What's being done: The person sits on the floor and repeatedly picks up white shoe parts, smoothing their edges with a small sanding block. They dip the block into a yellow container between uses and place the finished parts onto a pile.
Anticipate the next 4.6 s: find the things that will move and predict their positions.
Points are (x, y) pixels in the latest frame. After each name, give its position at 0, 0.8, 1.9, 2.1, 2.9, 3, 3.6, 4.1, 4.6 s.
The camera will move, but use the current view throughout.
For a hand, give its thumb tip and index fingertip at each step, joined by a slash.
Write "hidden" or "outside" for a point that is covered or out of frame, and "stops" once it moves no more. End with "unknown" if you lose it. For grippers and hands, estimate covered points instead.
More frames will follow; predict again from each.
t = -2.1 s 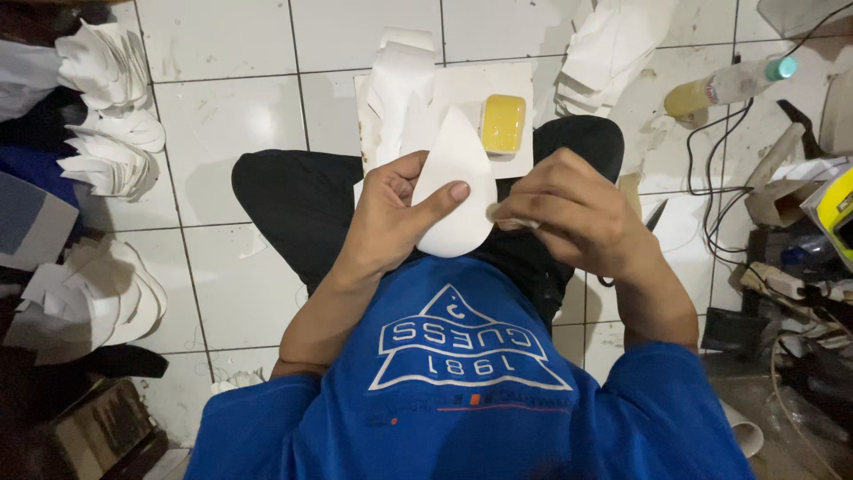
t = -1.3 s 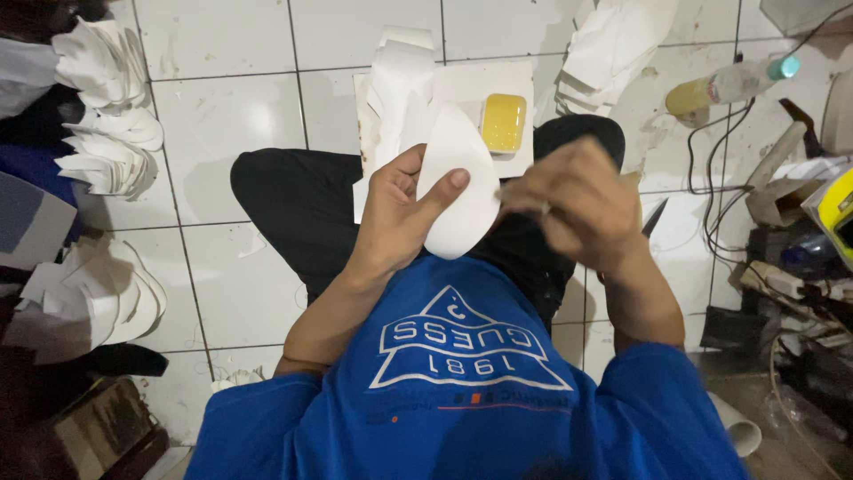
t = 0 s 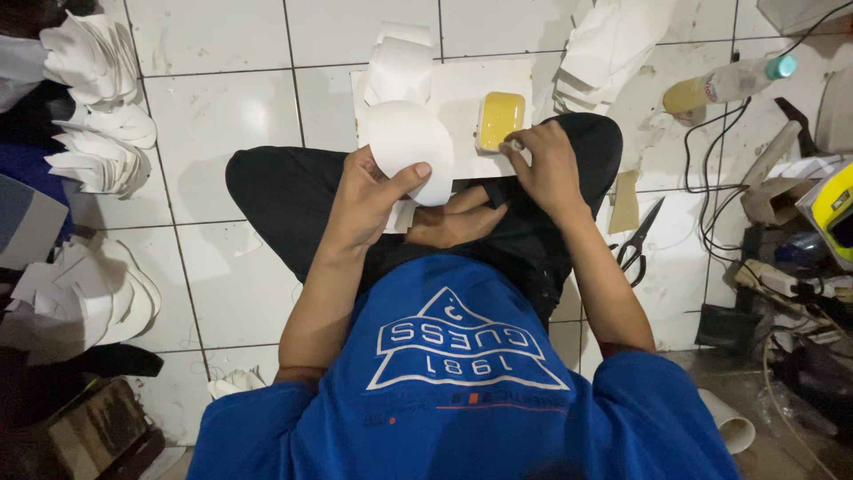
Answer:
small beige sanding block: (514, 143) (518, 172) (515, 190) (501, 215) (495, 220) (504, 215) (508, 203) (614, 139) (632, 131)
white curved shoe part: (412, 149) (447, 184) (451, 153) (442, 136) (444, 126) (448, 125) (440, 65) outside outside
left hand: (430, 167)/(423, 137) (467, 200)/(461, 174) (471, 181)/(460, 143) (458, 158)/(449, 128) (464, 154)/(453, 127) (467, 153)/(459, 123) (459, 99)/(436, 75) outside outside
right hand: (505, 148)/(510, 143) (499, 173)/(502, 167) (511, 197)/(502, 181) (499, 211)/(489, 209) (496, 224)/(495, 223) (529, 206)/(516, 198) (531, 206)/(520, 208) (607, 133)/(613, 135) (624, 130)/(628, 124)

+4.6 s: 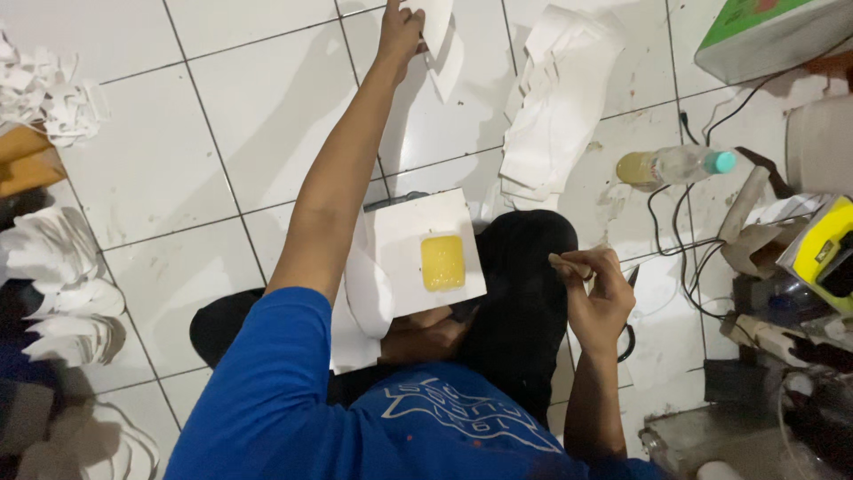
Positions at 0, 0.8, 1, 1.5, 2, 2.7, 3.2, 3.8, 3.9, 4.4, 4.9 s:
small beige sanding block: (572, 265) (526, 269) (479, 259) (440, 237) (452, 262) (462, 282) (461, 431) (442, 459) (446, 446) (438, 450) outside
white curved shoe part: (435, 19) (429, 77) (429, 77) hidden hidden hidden hidden hidden hidden hidden hidden
white curved shoe part: (369, 287) (369, 287) (369, 287) (369, 287) (373, 291) (358, 338) (394, 423) (412, 443) (419, 447) (412, 445) (393, 444)
left hand: (419, 12)/outside (399, 73)/(389, 45) (338, 122)/(341, 148) (363, 267)/(336, 256) (365, 260)/(347, 253) (333, 319)/(339, 302) (399, 420)/(397, 393) (403, 434)/(406, 400) (411, 446)/(416, 412) (401, 437)/(405, 400) (373, 426)/(380, 392)
right hand: (565, 262)/(566, 262) (509, 263)/(516, 263) (472, 262)/(474, 253) (440, 240)/(438, 234) (443, 263)/(443, 258) (452, 284)/(456, 280) (438, 429)/(450, 423) (425, 454)/(430, 459) (430, 445)/(430, 438) (429, 447)/(426, 447) outside

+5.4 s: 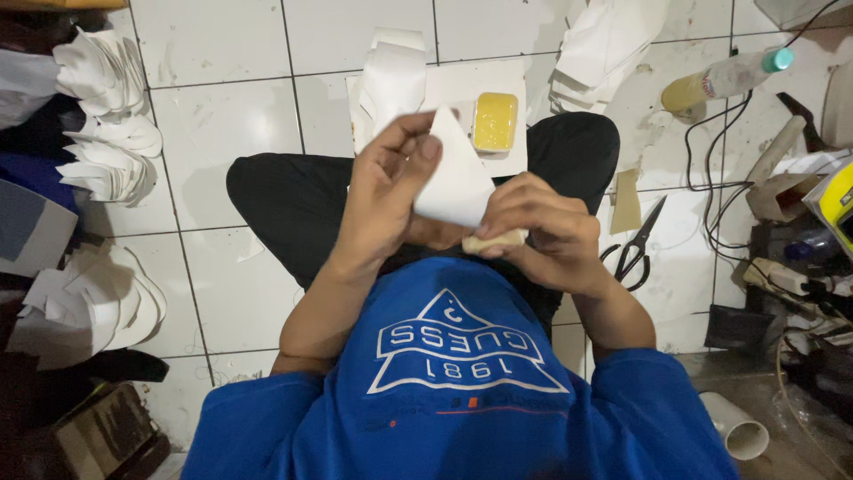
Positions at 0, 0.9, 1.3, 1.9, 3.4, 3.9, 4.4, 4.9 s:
small beige sanding block: (493, 241) (507, 197) (509, 190) (508, 207) (507, 113) (519, 148) (506, 171) (499, 179)
white curved shoe part: (452, 173) (456, 193) (455, 196) (445, 184) (426, 164) (429, 153) (446, 176) (433, 166)
left hand: (432, 139)/(441, 122) (469, 203)/(469, 185) (468, 205)/(469, 184) (454, 190)/(451, 175) (432, 174)/(436, 151) (446, 179)/(437, 158) (465, 199)/(458, 172) (460, 176)/(445, 154)
right hand: (480, 247)/(481, 239) (504, 203)/(489, 197) (505, 190)/(496, 186) (520, 213)/(500, 208) (502, 115)/(505, 116) (519, 151)/(516, 143) (494, 178)/(493, 170) (492, 186)/(486, 175)

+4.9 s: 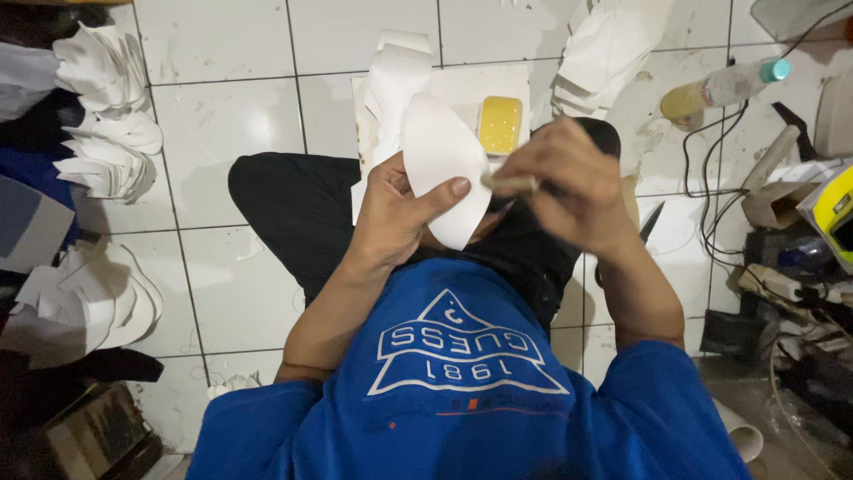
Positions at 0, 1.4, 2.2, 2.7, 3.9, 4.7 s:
small beige sanding block: (510, 183) (483, 240) (501, 208) (501, 203) (490, 185) (510, 196)
white curved shoe part: (444, 169) (442, 151) (443, 164) (443, 161) (436, 145) (452, 161)
left hand: (470, 179)/(455, 157) (457, 184)/(451, 161) (463, 195)/(457, 164) (463, 192)/(459, 160) (465, 167)/(452, 147) (474, 183)/(467, 151)
right hand: (504, 189)/(498, 178) (469, 247)/(468, 238) (490, 209)/(487, 205) (496, 210)/(488, 200) (499, 187)/(487, 187) (509, 195)/(498, 188)

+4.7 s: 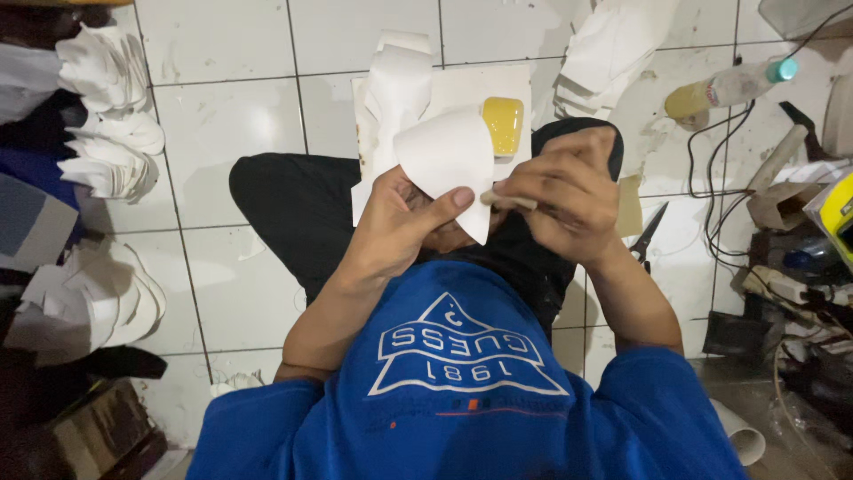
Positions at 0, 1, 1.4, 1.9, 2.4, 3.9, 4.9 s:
small beige sanding block: (508, 200) (493, 222) (487, 233) (562, 178) (598, 144) (510, 109) (515, 154)
white curved shoe part: (449, 164) (447, 158) (432, 137) (431, 22) outside hidden hidden
white curved shoe part: hidden hidden hidden (416, 161) (416, 161) (416, 161) (416, 143)
left hand: (471, 187)/(464, 154) (468, 182)/(462, 151) (456, 158)/(440, 135) (428, 25)/(425, 24) outside (423, 147)/(398, 124) (398, 121)/(403, 115)
right hand: (507, 199)/(496, 191) (497, 207)/(487, 219) (487, 228)/(479, 237) (551, 174)/(555, 171) (585, 139)/(584, 139) (505, 107)/(509, 104) (507, 158)/(510, 152)

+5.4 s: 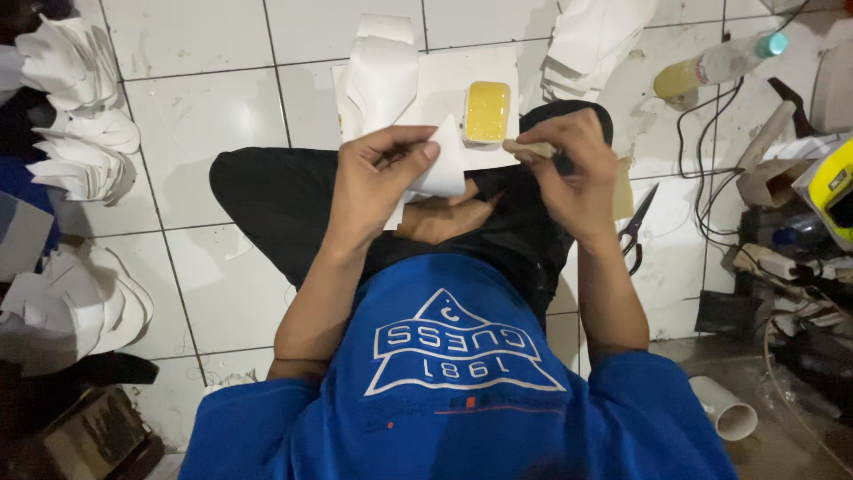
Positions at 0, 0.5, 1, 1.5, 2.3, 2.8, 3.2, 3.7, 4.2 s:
small beige sanding block: (529, 148) (519, 167) (504, 204) (519, 176) (528, 204) (483, 239) (500, 185) (501, 210) (519, 194)
white curved shoe part: (439, 163) (464, 222) (462, 213) (464, 234) (446, 202) (438, 172) (449, 202) (443, 198) (451, 211)
left hand: (439, 150)/(432, 132) (475, 195)/(476, 172) (463, 184)/(465, 165) (469, 196)/(476, 179) (438, 174)/(442, 172) (455, 177)/(451, 176) (460, 199)/(469, 188) (454, 192)/(467, 175) (462, 217)/(474, 185)
right hand: (511, 149)/(518, 142) (501, 168)/(509, 158) (487, 210)/(488, 205) (501, 184)/(503, 170) (512, 216)/(516, 194) (466, 248)/(469, 236) (485, 187)/(484, 181) (486, 214)/(476, 213) (522, 190)/(501, 187)

